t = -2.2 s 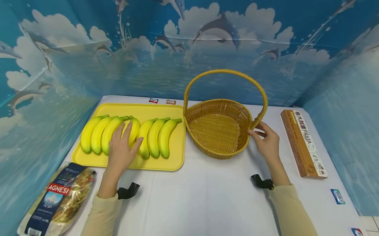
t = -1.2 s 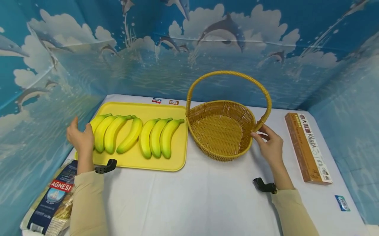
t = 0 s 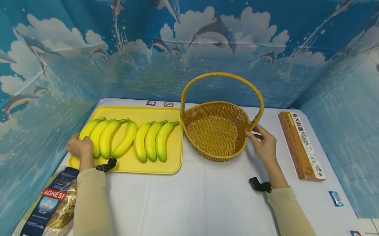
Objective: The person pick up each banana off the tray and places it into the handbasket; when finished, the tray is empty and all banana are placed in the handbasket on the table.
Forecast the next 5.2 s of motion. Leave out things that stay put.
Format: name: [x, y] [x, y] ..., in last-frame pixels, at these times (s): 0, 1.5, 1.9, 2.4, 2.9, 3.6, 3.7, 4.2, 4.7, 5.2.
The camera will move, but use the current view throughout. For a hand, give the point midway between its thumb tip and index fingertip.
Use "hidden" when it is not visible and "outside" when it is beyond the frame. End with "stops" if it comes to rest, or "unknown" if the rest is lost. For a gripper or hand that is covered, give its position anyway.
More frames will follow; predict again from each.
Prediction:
yellow banana: [87, 130] [196, 117] [205, 115] [204, 116] [203, 118] [194, 122] stops
yellow banana: [96, 135] [96, 135] [96, 135] [96, 135] [96, 135] [96, 135] [96, 135] [96, 135] [93, 130] [89, 123]
left hand: [85, 136] [200, 118] [210, 116] [207, 118] [206, 117] [139, 112] [120, 112] [95, 127] [98, 132] [94, 127]

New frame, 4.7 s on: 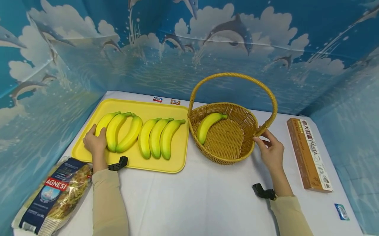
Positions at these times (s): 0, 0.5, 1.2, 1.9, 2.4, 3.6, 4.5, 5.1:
yellow banana: [102, 124] [100, 117] [184, 112] [224, 119] [220, 121] [220, 128] [225, 136] [225, 136]
left hand: [103, 125] [100, 120] [179, 112] [224, 117] [221, 120] [220, 127] [148, 106] [112, 114]

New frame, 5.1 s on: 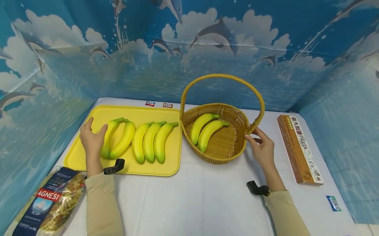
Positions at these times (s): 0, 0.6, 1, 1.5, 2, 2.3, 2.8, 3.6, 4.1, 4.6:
yellow banana: [109, 133] [106, 132] [100, 125] [123, 113] [197, 127] [215, 126] [219, 126] [221, 132] [219, 136] [217, 138]
left hand: [104, 121] [109, 130] [103, 123] [127, 111] [206, 123] [224, 121] [227, 124] [226, 133] [229, 126] [168, 117]

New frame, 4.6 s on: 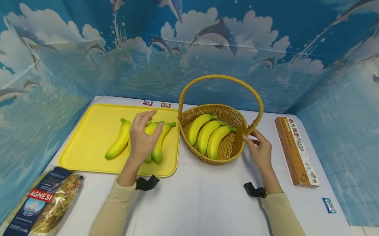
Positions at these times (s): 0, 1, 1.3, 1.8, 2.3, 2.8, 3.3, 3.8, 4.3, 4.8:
yellow banana: [121, 140] [121, 140] [123, 135] [121, 131] [172, 129] [226, 129] [230, 139] [230, 140] stops
left hand: [166, 117] [127, 130] [128, 132] [127, 130] [177, 131] [233, 130] [239, 137] [239, 139] [157, 123] [139, 123]

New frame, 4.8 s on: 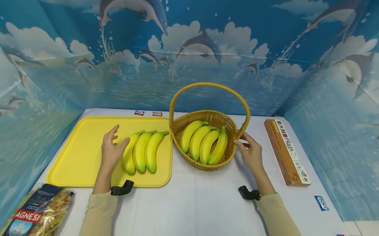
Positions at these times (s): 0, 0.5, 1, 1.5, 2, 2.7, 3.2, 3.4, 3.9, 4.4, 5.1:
yellow banana: [129, 151] [129, 151] [125, 152] [125, 151] [117, 140] [172, 132] [191, 119] [191, 120] [189, 124] [185, 130] [185, 130]
left hand: [130, 132] [132, 137] [135, 140] [135, 141] [125, 134] [184, 122] [200, 116] [199, 118] [199, 121] [182, 127] [139, 130]

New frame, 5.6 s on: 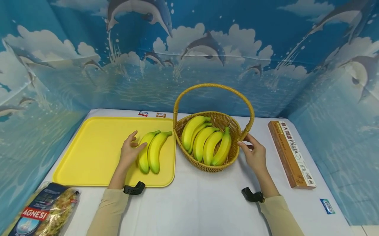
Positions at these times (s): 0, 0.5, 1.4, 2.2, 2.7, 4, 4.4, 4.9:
yellow banana: [143, 151] [143, 150] [146, 141] [197, 131] [200, 132] [198, 136] stops
left hand: [147, 137] [151, 141] [154, 132] [206, 123] [209, 126] [162, 131] [149, 132] [163, 141]

